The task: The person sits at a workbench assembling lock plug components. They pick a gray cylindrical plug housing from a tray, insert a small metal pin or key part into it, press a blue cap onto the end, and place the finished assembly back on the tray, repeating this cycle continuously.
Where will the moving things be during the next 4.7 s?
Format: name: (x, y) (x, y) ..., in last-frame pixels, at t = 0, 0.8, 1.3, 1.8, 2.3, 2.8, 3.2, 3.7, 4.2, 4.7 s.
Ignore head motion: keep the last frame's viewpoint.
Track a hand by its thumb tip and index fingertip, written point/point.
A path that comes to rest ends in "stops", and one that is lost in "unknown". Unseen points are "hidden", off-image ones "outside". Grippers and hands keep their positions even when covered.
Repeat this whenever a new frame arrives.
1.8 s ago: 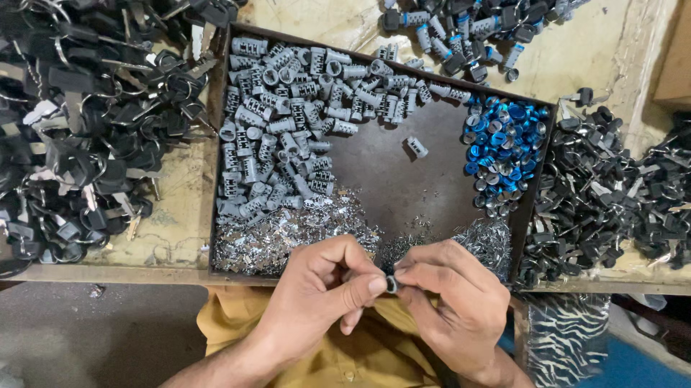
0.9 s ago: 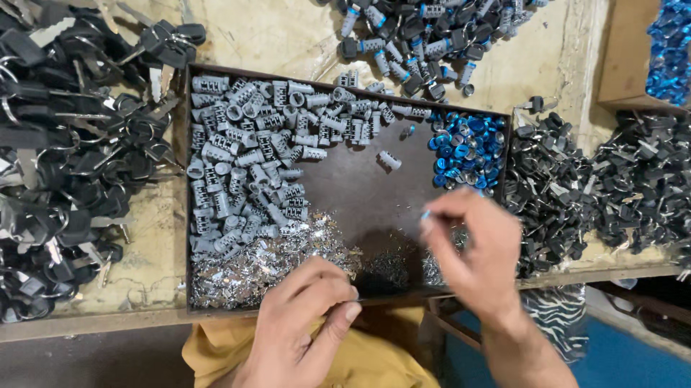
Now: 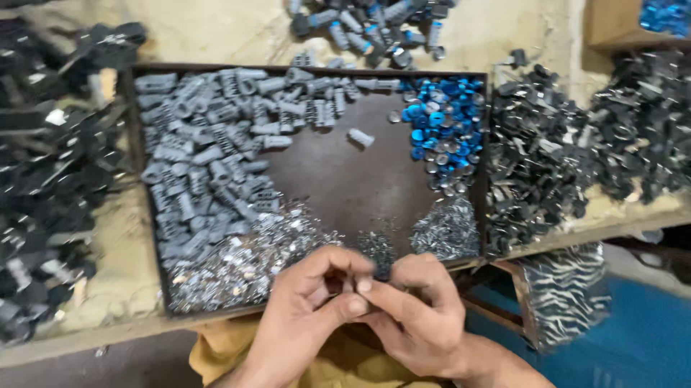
gray plug housing: (351, 287) (340, 279) (339, 279) (341, 279) (337, 283) (331, 281) (327, 280) (318, 284) (318, 300) (331, 306)
blue cap: (359, 278) (348, 278) (347, 277) (348, 276) (348, 280) (343, 280) (339, 279) (336, 288) (334, 297) (341, 308)
black-headed keys on a ring: hidden hidden (568, 150) (592, 122) (405, 284) (365, 285) (358, 275) (345, 273) (353, 291) (398, 288)
left hand: (363, 304)/(363, 277) (351, 284)/(349, 267) (350, 284)/(349, 266) (352, 285)/(347, 267) (346, 287)/(345, 271) (334, 299)/(341, 275) (336, 289)/(329, 267) (313, 283)/(315, 271) (327, 297)/(321, 285) (332, 302)/(343, 302)
right hand: (350, 309)/(357, 281) (598, 126)/(607, 115) (576, 153)/(584, 135) (595, 132)/(613, 104) (421, 284)/(409, 264) (371, 289)/(377, 279) (365, 278)/(352, 246) (341, 290)/(332, 245) (352, 287)/(329, 258) (331, 328)/(338, 294)

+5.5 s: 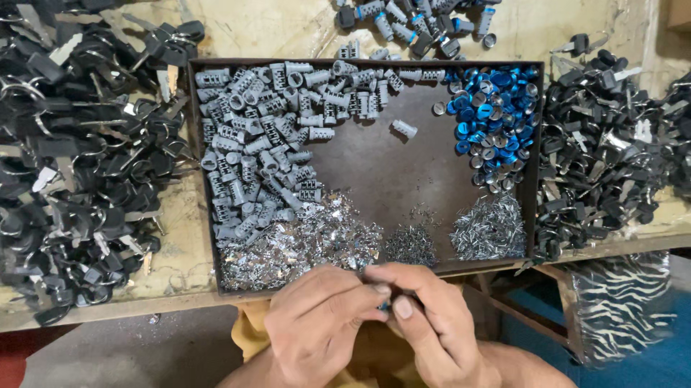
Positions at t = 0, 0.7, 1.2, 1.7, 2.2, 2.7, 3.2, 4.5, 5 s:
gray plug housing: (374, 306) (352, 153) (348, 136) stops
blue cap: (383, 307) (362, 147) (360, 131) stops
black-headed keys on a ring: (397, 300) (378, 143) (376, 133) stops
left hand: (379, 308)/(372, 291) (320, 267)/(308, 254) (328, 279)/(318, 265) (358, 281)/(350, 279) (360, 275)/(356, 275) (380, 286)/(378, 289) (380, 285)/(378, 288) (368, 279)/(364, 280) (357, 281)/(351, 280)
right hand: (406, 300)/(384, 269) (375, 165)/(364, 138) (362, 243)/(354, 231) (432, 201)/(442, 179) (427, 221)/(428, 211) (394, 284)/(399, 272) (403, 283)/(400, 272) (409, 231)/(402, 213) (384, 216)/(381, 205)

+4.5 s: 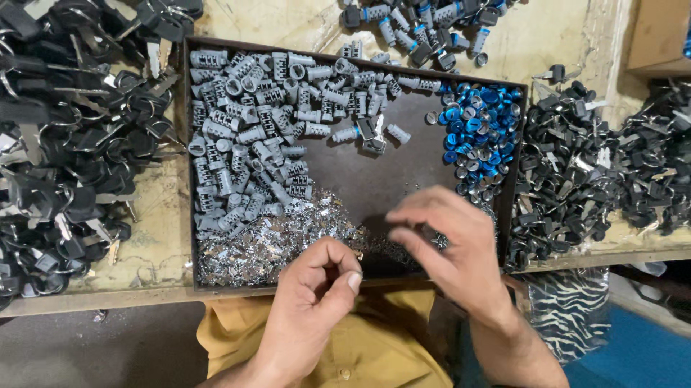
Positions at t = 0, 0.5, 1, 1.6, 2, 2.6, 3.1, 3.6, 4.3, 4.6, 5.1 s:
gray plug housing: hidden hidden hidden hidden hidden (346, 263) (371, 291) (379, 291) (382, 273) (358, 269) (368, 266)
left hand: (356, 280)/(352, 280) (346, 280)/(340, 280) (359, 278)/(359, 280) (368, 289)/(363, 288) (311, 266)/(309, 270) (327, 272)/(324, 276) (361, 296)/(344, 296) (368, 296)/(352, 293) (378, 287)/(374, 275) (353, 272)/(351, 266) (369, 275)/(365, 270)
right hand: (401, 233)/(396, 215) (377, 217)/(376, 206) (376, 284)/(385, 276) (380, 287)/(387, 278) (335, 190)/(335, 157) (352, 260)/(338, 242) (377, 281)/(370, 268) (388, 286)/(380, 272) (368, 290)/(392, 261) (439, 127)/(439, 107) (392, 266)/(381, 247)

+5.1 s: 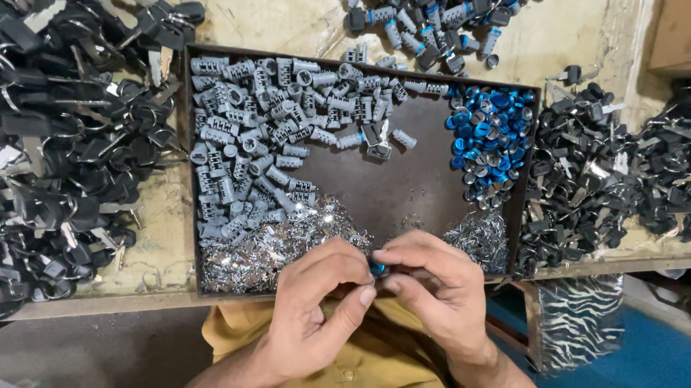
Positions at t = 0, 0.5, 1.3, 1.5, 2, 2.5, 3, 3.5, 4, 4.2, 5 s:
black-headed keys on a ring: (377, 141) (377, 141) (377, 141) (379, 145) (394, 269) (384, 302) (374, 307) (370, 294) (383, 288) (415, 296) (387, 306)
gray plug housing: (368, 280) (373, 299) (323, 283) (316, 284) (329, 290) (338, 298) (342, 301) (346, 303) (340, 301) (346, 308) (354, 309)
blue cap: (378, 268) (384, 292) (333, 281) (327, 282) (339, 289) (348, 296) (352, 299) (356, 302) (356, 299) (357, 312) (367, 309)
gray plug housing: (404, 139) (404, 139) (404, 139) (410, 112) (450, 168) stops
left hand: (370, 290)/(365, 285) (373, 310)/(363, 304) (326, 287)/(332, 274) (320, 283)/(328, 269) (340, 295)/(342, 277) (322, 300)/(349, 279) (337, 329)/(362, 296) (347, 308)/(351, 290) (352, 299)/(345, 290) (346, 301)/(359, 294) (362, 309)/(359, 296)
right hand: (395, 278)/(384, 258) (393, 303)/(384, 282) (384, 201)/(411, 162) (362, 159)/(387, 140) (395, 298)/(404, 283) (383, 321)/(399, 301) (377, 325)/(385, 300) (385, 296)/(358, 259) (393, 293)/(371, 262) (368, 335)/(370, 293) (393, 312)/(376, 279)

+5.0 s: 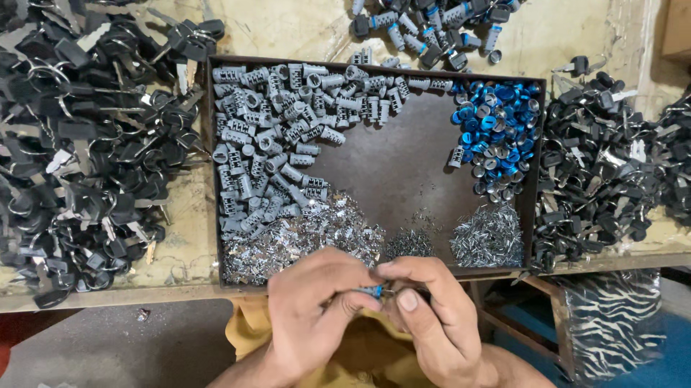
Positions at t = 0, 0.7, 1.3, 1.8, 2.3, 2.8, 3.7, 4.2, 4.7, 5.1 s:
left hand: (373, 292)/(369, 278) (335, 282)/(331, 277) (327, 273)/(330, 264) (345, 299)/(342, 286) (365, 301)/(357, 297) (365, 277)/(362, 280) (390, 275)/(392, 279) (397, 277)/(391, 279) (391, 275)/(387, 274) (394, 281)/(391, 281)
right hand: (404, 295)/(386, 264) (393, 249)/(407, 168) (361, 259)/(355, 249) (364, 299)/(360, 292) (372, 301)/(379, 293) (431, 191)/(428, 183) (409, 277)/(418, 268) (411, 276)/(413, 264) (505, 245)/(508, 233) (533, 237)/(533, 231)

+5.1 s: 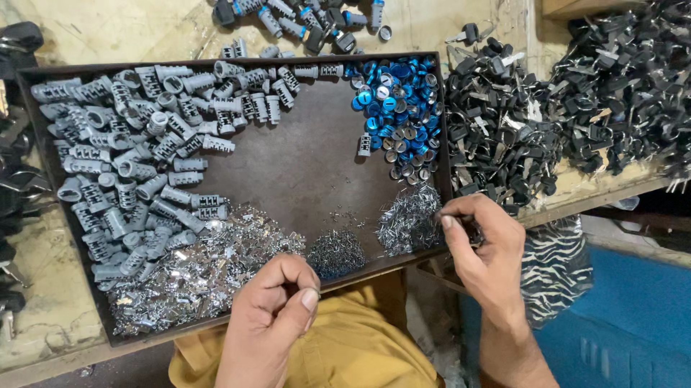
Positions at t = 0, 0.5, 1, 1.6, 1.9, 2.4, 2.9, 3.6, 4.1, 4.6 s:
gray plug housing: (365, 144) (365, 144) (365, 144) (365, 144) (364, 217) (342, 284) (339, 299) (316, 282) (314, 285) (312, 289)
blue cap: hidden hidden hidden hidden hidden hidden hidden hidden (376, 136) (336, 259)
left hand: (313, 293)/(309, 294) (319, 287)/(324, 292) (317, 298)/(317, 299) (295, 280)/(292, 286) (303, 282)/(297, 285) (302, 296)/(299, 305) (314, 313)/(300, 318) (304, 300)/(295, 292) (270, 309)/(266, 300) (300, 307)/(291, 300)
right hand: (447, 217)/(446, 211) (334, 297)/(344, 290) (322, 306)/(331, 300) (370, 166)/(368, 140) (360, 231)/(359, 218) (334, 290)/(327, 276) (332, 296)/(331, 289) (311, 293)/(320, 277) (390, 141)/(383, 132) (349, 267)/(339, 246)

